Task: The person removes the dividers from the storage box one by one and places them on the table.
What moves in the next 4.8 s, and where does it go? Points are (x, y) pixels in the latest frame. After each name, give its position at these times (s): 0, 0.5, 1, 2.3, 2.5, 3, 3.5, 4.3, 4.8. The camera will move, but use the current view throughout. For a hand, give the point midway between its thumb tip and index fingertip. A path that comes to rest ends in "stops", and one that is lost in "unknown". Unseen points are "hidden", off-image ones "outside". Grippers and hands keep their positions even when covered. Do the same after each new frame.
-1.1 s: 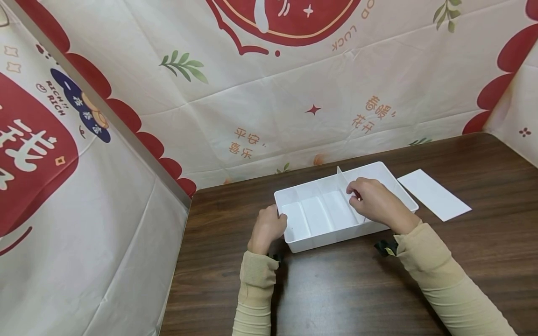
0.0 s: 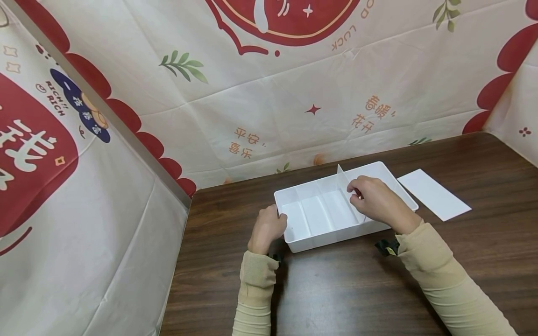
white plastic divider: (350, 192) (351, 192) (351, 191) (353, 189) (354, 189) (356, 188) (359, 185) (375, 176) (383, 174)
right hand: (359, 194) (360, 193) (359, 191) (362, 189) (363, 189) (365, 188) (369, 184) (385, 176) (394, 174)

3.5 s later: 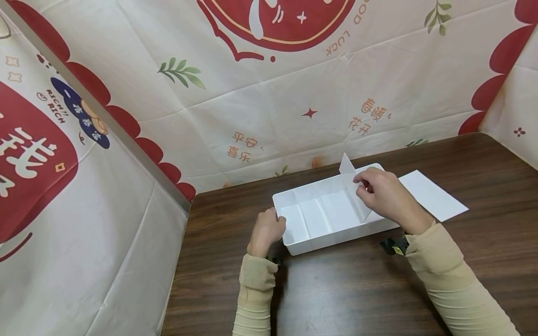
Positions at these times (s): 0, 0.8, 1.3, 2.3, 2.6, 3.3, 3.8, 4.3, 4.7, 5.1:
white plastic divider: (356, 187) (370, 177) (378, 176) (399, 169) (403, 168) (419, 165) (432, 160) (446, 159) (455, 163) (465, 170)
right hand: (365, 186) (381, 177) (389, 175) (414, 167) (419, 167) (436, 162) (450, 160) (467, 158) (480, 159) (492, 165)

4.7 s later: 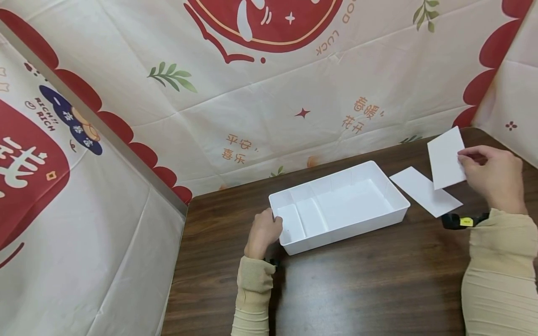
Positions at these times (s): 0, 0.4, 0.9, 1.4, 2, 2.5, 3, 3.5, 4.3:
white plastic divider: (447, 159) (459, 165) (468, 178) (469, 183) (466, 185) (465, 191) (458, 194) stops
right hand: (471, 154) (484, 160) (494, 168) (499, 175) (504, 181) (504, 183) (498, 181) (488, 177) (484, 166)

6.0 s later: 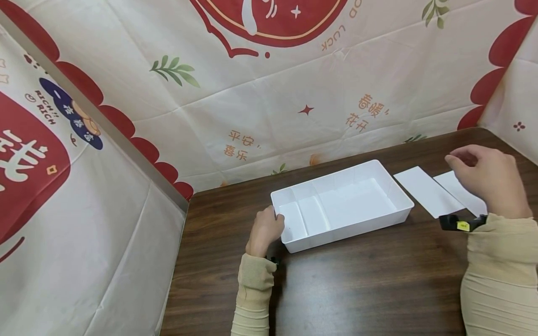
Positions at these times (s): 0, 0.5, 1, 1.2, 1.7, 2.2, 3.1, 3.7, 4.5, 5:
right hand: (459, 158) (444, 157) (427, 158) (420, 160) (410, 164) (389, 172) (351, 192) (333, 208) (329, 217) (330, 220)

